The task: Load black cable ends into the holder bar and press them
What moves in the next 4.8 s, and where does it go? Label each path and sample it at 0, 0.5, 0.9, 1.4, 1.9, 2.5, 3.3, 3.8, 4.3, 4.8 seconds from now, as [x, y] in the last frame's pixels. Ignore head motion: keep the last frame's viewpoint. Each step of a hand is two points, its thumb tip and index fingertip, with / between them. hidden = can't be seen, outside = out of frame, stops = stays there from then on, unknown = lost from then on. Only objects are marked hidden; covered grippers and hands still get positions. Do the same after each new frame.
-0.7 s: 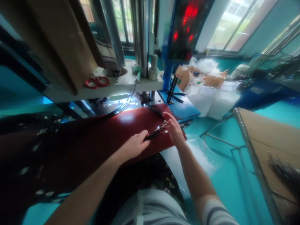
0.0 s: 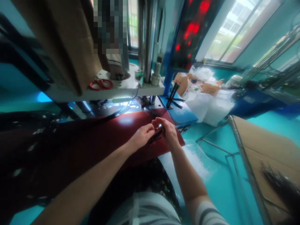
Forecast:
black cable bundle with metal tips: [155, 134] [156, 133] [152, 129] [149, 127] [159, 134] [144, 130] [145, 135] [145, 135] [145, 134] [140, 132]
black slotted holder bar: [155, 115] [155, 115] [155, 115] [155, 115] [155, 115] [160, 119] [145, 123] [142, 122] [146, 127] [143, 127]
left hand: [157, 132]/[156, 135] [160, 136]/[159, 132] [154, 131]/[153, 133] [152, 129]/[150, 129] [162, 138]/[159, 139] [151, 133]/[148, 134] [152, 139]/[148, 142] [150, 137]/[148, 139] [152, 136]/[148, 138] [146, 131]/[143, 135]
right hand: [163, 120]/[156, 119] [159, 119]/[152, 119] [158, 124]/[156, 121] [158, 127]/[158, 125] [166, 137]/[161, 135] [170, 129]/[167, 126] [155, 132]/[149, 136] [151, 134]/[146, 133] [153, 133]/[149, 129] [151, 134]/[148, 129]

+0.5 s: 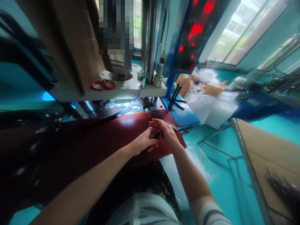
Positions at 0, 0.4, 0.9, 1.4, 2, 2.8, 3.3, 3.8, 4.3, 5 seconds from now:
black cable bundle with metal tips: [157, 134] [153, 130] [150, 128] [160, 136] [145, 131] [146, 136] [146, 137] [146, 135] [141, 133] [143, 134]
black slotted holder bar: [160, 117] [160, 117] [160, 117] [160, 117] [162, 121] [146, 124] [143, 124] [147, 128] [144, 129] [143, 128]
left hand: [161, 138]/[161, 133] [155, 133]/[155, 134] [153, 131]/[151, 130] [163, 140]/[160, 141] [152, 135]/[149, 136] [153, 141]/[149, 144] [151, 139]/[149, 140] [153, 138]/[149, 140] [147, 132]/[144, 136] [147, 136]/[144, 138]
right hand: [160, 121]/[154, 120] [159, 125]/[158, 122] [160, 129]/[159, 126] [167, 139]/[162, 136] [171, 131]/[169, 128] [156, 133]/[150, 137] [152, 136]/[147, 135] [154, 135]/[150, 130] [152, 136]/[149, 131] [152, 137]/[148, 131]

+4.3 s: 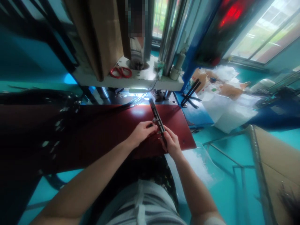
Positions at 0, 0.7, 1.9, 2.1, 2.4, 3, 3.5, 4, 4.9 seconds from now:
black cable bundle with metal tips: [152, 126] [153, 127] [148, 125] [147, 125] [147, 125] [144, 125] [143, 125] [141, 125] [139, 125]
black slotted holder bar: [158, 122] [158, 122] [155, 121] [154, 122] [152, 123] [151, 123] [148, 123] [150, 123] [145, 124]
left hand: [159, 126]/[155, 129] [159, 130]/[155, 131] [156, 125]/[152, 129] [157, 125]/[151, 129] [152, 121]/[150, 127] [150, 124]/[146, 126] [150, 122]/[146, 126] [144, 119]/[142, 122] [142, 118]/[141, 122]
right hand: [164, 131]/[160, 125] [163, 131]/[159, 126] [163, 131]/[159, 126] [161, 132]/[158, 126] [160, 133]/[157, 126] [161, 132]/[158, 127] [158, 133]/[155, 127] [161, 132]/[158, 128] [157, 134]/[154, 129]

